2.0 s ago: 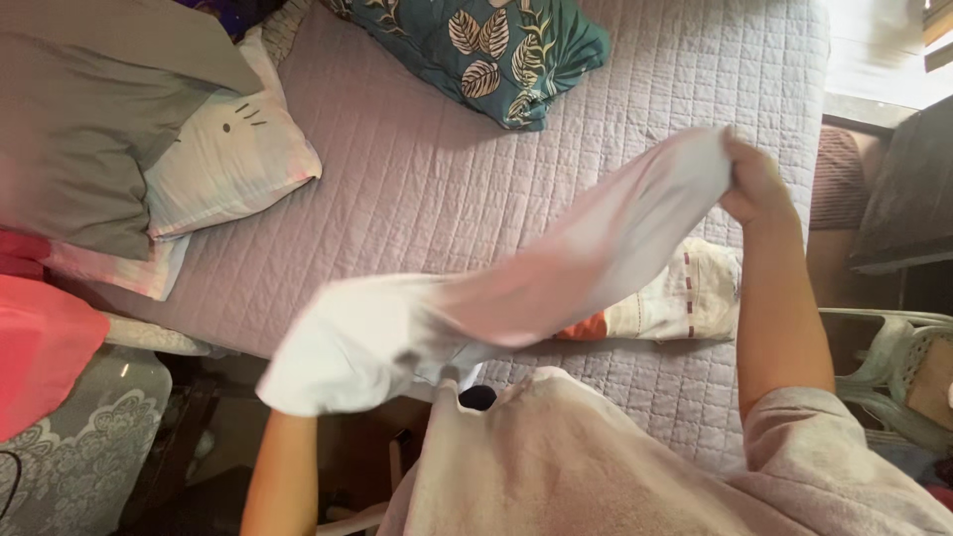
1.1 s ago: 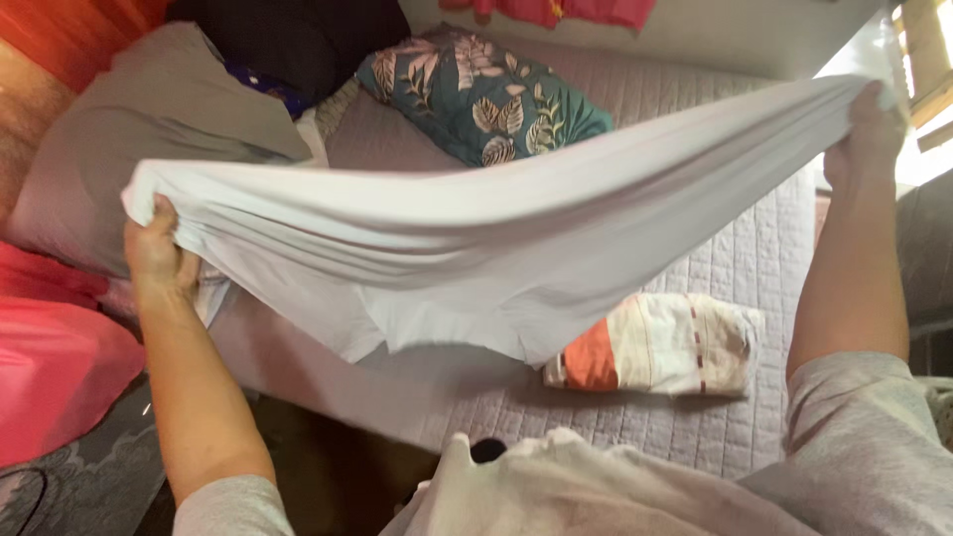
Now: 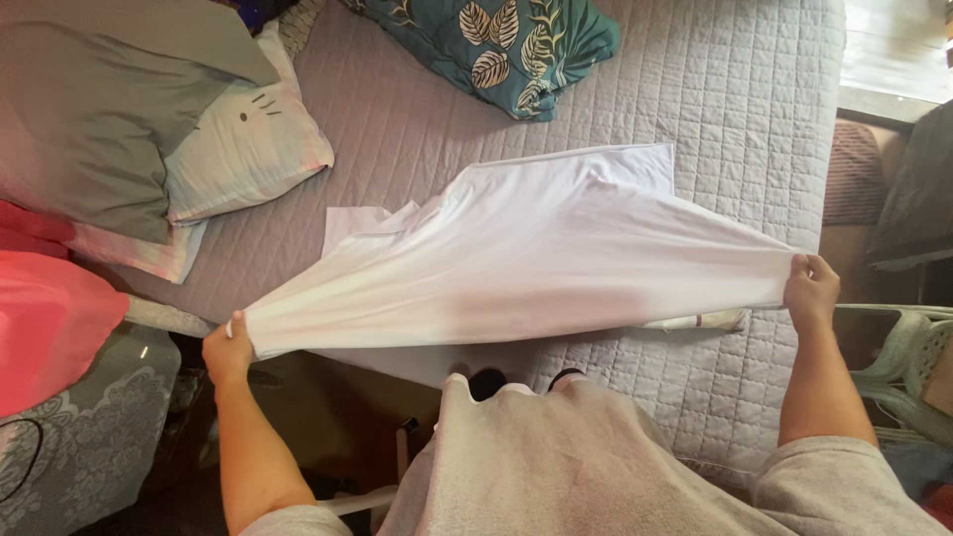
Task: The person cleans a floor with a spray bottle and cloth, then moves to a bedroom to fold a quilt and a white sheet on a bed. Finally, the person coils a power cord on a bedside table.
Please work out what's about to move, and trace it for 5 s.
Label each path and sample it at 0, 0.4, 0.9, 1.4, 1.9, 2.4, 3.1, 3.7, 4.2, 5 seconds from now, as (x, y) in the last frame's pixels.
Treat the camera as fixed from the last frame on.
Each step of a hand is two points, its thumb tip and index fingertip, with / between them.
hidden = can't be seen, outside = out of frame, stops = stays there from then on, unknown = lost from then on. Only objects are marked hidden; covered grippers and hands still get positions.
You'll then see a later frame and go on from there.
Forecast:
white sheet: (521, 261) (498, 265) (480, 266) (465, 26) (451, 102) (503, 265) (499, 176) (522, 281) (528, 132) (511, 225)
left hand: (241, 309)/(238, 320) (194, 348)/(208, 343) (229, 301)/(242, 314) (22, 33)/(45, 28) (32, 246)/(38, 234) (281, 366)/(293, 369) (105, 205)/(115, 215) (289, 300)/(278, 300) (150, 88)/(171, 101) (252, 301)/(261, 288)
right hand: (794, 251)/(785, 264) (791, 249)/(771, 254) (700, 236)/(694, 246) outside (867, 101)/(873, 87) (753, 261)/(743, 277) (862, 231)/(852, 245) (790, 323)/(790, 333) (910, 5)/(898, 7) (767, 270)/(741, 249)

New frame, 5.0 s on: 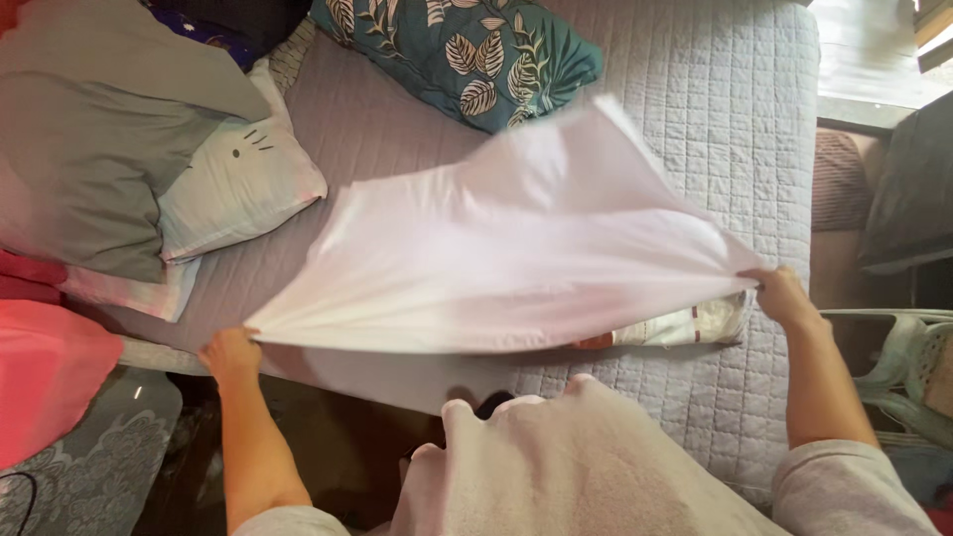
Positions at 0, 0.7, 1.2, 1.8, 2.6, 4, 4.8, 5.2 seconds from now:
white sheet: (506, 253) (521, 246) (513, 224) (493, 234) (567, 222) (427, 239) (426, 253) (437, 254)
left hand: (250, 341)/(259, 326) (389, 216)/(393, 203) (571, 244)/(561, 220) (545, 276)/(521, 243) (407, 272)/(411, 264) (319, 364)/(318, 342) (339, 277)/(325, 250) (390, 313)/(362, 314)
right hand: (763, 287)/(736, 267) (657, 263)/(631, 252) (591, 251)/(579, 245) (542, 241)/(532, 230) (735, 174)/(729, 158) (592, 259)/(593, 246) (518, 181)/(515, 174) (522, 291)/(520, 289)

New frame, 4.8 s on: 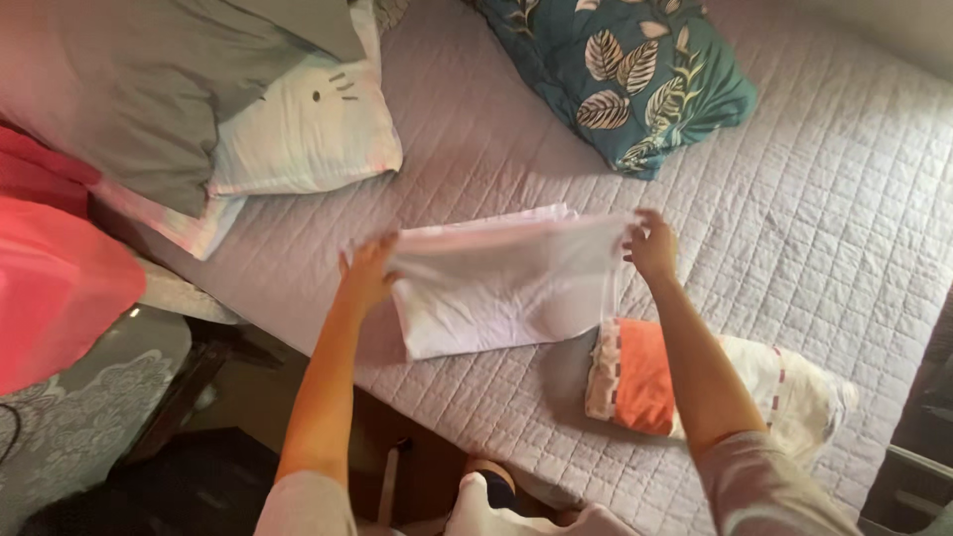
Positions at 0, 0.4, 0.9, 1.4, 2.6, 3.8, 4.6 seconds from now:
white sheet: (503, 283) (502, 259) (526, 241) (577, 247) outside outside outside
folded cream and orange quilt: (718, 387) (718, 387) (719, 385) (717, 387) (638, 388) hidden outside
left hand: (400, 281)/(392, 246) (435, 320)/(403, 309) (476, 275)/(467, 274) (563, 314)/(540, 294) outside/(431, 503) outside outside
right hand: (634, 233)/(632, 222) (586, 343)/(583, 338) (586, 384)/(577, 379) (662, 411)/(651, 416) (649, 402)/(630, 388) outside outside

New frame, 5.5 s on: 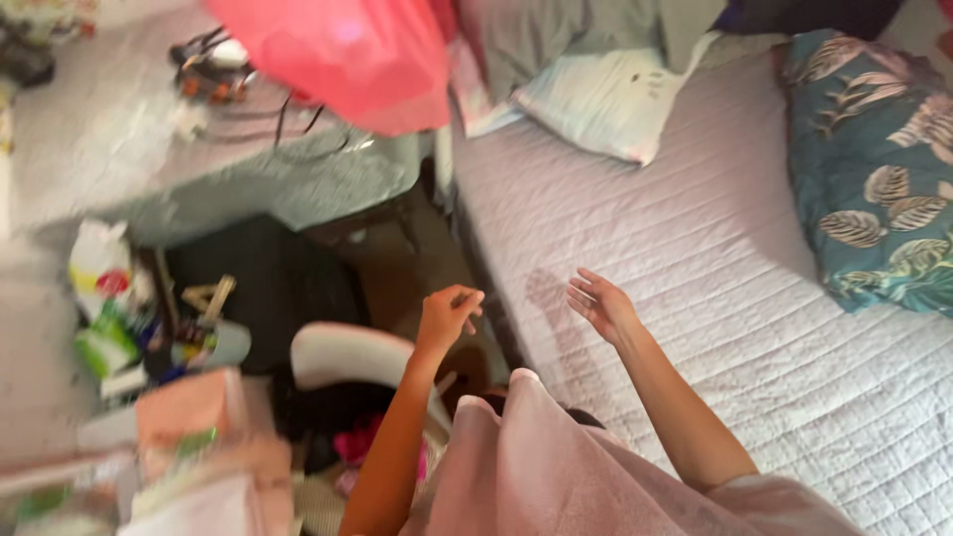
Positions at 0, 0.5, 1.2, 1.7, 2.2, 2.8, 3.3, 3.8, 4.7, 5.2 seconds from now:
pink curtain: (350, 57) (350, 57) outside outside outside outside outside outside outside outside
table with lace cloth: (171, 127) (171, 127) (171, 127) (171, 127) (225, 127) (236, 123) (246, 127) (236, 126) stops
left hand: (477, 296)/(478, 299) (466, 118)/(449, 102) outside (412, 6)/outside outside outside outside outside outside outside
right hand: (588, 283)/(579, 271) (592, 163)/(587, 156) outside (434, 67)/(439, 85) (411, 55)/(430, 79) (414, 54)/(428, 84) (414, 55)/(430, 84) (409, 49)/(426, 77) (414, 61)/(433, 89) (414, 62)/(435, 87)

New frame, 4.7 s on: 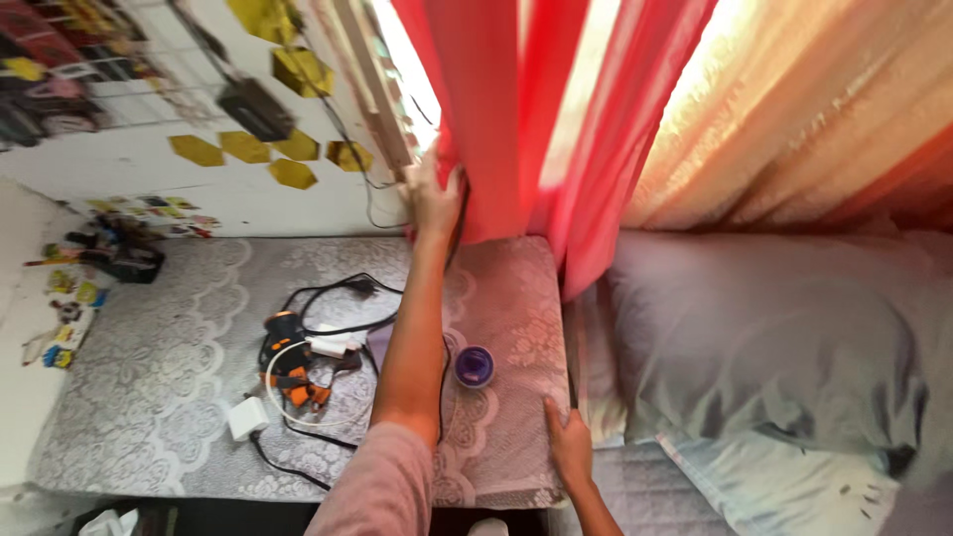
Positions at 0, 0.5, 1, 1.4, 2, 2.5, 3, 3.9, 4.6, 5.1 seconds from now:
pink curtain: (536, 119) (507, 133) (523, 166) (491, 268) stops
table with lace cloth: (313, 365) (310, 372) (308, 359) (315, 355) (332, 368) (334, 367) (332, 353) (331, 350) (331, 346) (339, 340)
left hand: (454, 172)/(437, 142) (370, 182)/(379, 181) (447, 267)/(422, 241) (439, 280)/(415, 251) (335, 468)/(295, 455) (345, 459)/(336, 448) (333, 456)/(343, 459) stops
right hand: (548, 403)/(561, 425) (547, 402)/(563, 421) (543, 391)/(557, 413) (546, 384)/(562, 404) (575, 427)/(585, 417) (561, 449)/(582, 434) (570, 434)/(570, 434) (572, 437)/(574, 439) (570, 439)/(572, 439) (568, 448)/(571, 447)

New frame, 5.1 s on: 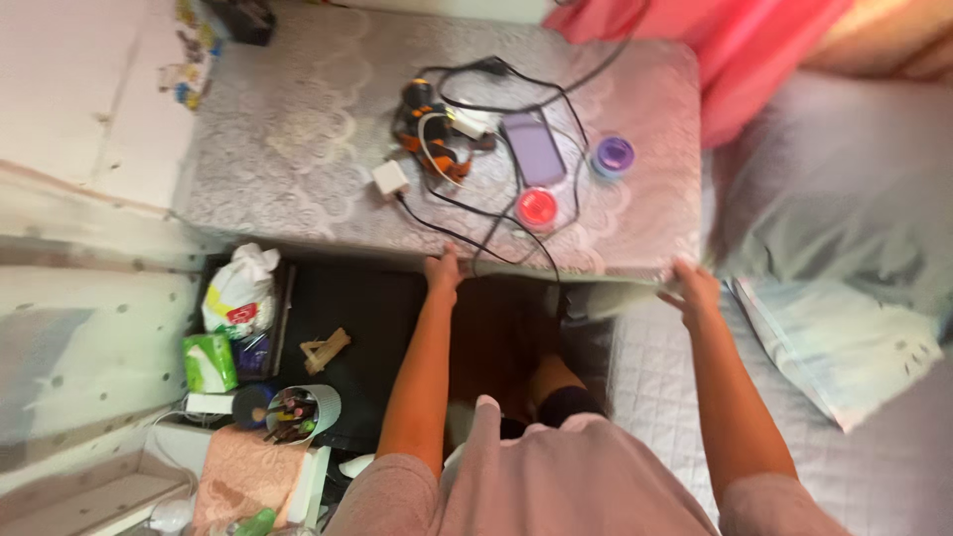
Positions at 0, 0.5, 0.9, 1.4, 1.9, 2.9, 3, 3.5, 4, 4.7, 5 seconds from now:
black cable with white charger: (469, 243) (469, 243) (469, 243) (498, 215) (614, 206) (692, 224) (722, 226) (715, 233) (712, 210) (723, 208) (752, 181)
thick black power cord with plug: (566, 92) (566, 92) (566, 92) (566, 92) (566, 92) (796, 28) (843, 23) (914, 4) (874, 25) (704, 36) (704, 36)
left hand: (449, 243)/(445, 255) (442, 242)/(446, 251) (450, 248)/(455, 270) (486, 221)/(481, 214) (578, 191)/(590, 177) (752, 53)/(732, 74) (800, 48)/(782, 68) (899, 21)/(875, 45) (807, 91)/(793, 96) (651, 210)/(680, 194) (705, 198)/(733, 173)
right hand: (676, 261)/(674, 264) (671, 256)/(674, 257) (683, 268)/(699, 254) (603, 285)/(597, 274) (612, 212)/(587, 219) (659, 272)/(638, 266) (674, 279)/(653, 273) (700, 315)/(684, 307) (700, 285)/(678, 281) (741, 272)/(712, 262) (759, 236)/(727, 226)

